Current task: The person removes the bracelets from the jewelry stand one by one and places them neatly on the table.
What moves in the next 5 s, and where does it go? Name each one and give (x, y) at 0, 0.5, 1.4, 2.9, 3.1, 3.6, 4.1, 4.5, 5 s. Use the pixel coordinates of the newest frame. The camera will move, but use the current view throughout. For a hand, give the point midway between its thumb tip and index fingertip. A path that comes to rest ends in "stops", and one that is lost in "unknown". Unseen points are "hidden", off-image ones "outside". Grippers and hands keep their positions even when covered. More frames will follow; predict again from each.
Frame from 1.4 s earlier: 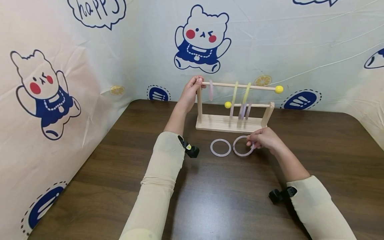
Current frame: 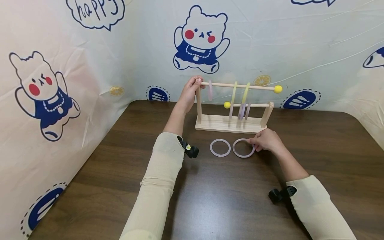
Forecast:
right hand: (246, 144) (246, 142) (246, 122) (237, 95) (238, 95) (239, 96) (241, 95) (243, 95) (245, 95)

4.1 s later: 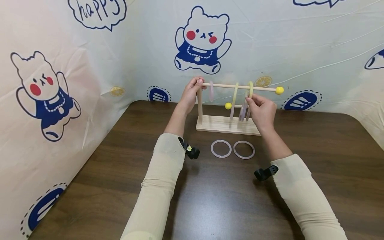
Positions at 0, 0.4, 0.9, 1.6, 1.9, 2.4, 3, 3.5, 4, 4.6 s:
pale yellow bangle: (250, 93) (251, 93) (253, 93) (255, 93) (256, 94) (258, 94) (260, 95) (262, 96) (264, 97) (267, 97)
right hand: (242, 95) (244, 95) (247, 96) (250, 96) (251, 97) (253, 98) (255, 99) (256, 99) (258, 99) (260, 99)

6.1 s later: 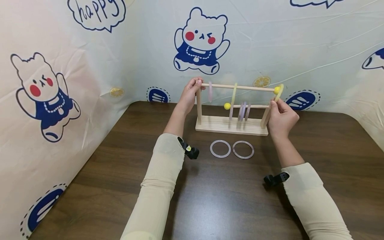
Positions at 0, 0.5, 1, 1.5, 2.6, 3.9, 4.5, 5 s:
pale yellow bangle: (278, 95) (283, 94) (287, 95) (291, 92) (283, 99) (272, 124) (270, 132) (269, 136)
right hand: (268, 98) (272, 97) (277, 99) (286, 97) (286, 101) (274, 123) (272, 130) (271, 133)

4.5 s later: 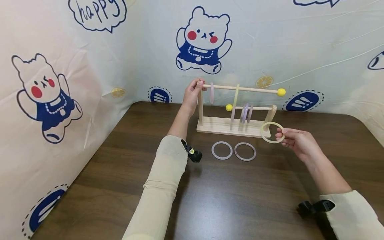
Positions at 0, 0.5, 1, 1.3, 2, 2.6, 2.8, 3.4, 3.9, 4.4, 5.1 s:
pale yellow bangle: (272, 133) (270, 137) (271, 138) (269, 141) (268, 150) (269, 151) (269, 152) (270, 153) (269, 153) (268, 154) (266, 153)
right hand: (274, 130) (274, 134) (273, 135) (272, 137) (270, 146) (270, 146) (271, 148) (272, 151) (272, 151) (273, 151) (271, 148)

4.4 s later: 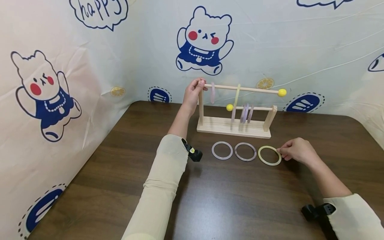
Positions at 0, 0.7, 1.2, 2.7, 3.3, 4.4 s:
right hand: (273, 153) (271, 149) (263, 144) (240, 117) (236, 108) (230, 96)

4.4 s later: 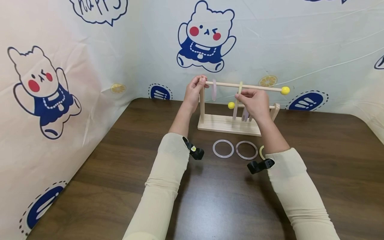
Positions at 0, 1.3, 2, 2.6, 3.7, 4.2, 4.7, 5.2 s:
pale yellow bangle: (239, 94) (249, 88) (257, 87) (264, 87) (267, 89) (268, 89) (271, 90) (274, 90)
right hand: (232, 93) (242, 89) (251, 89) (258, 89) (262, 91) (264, 92) (267, 93) (270, 93)

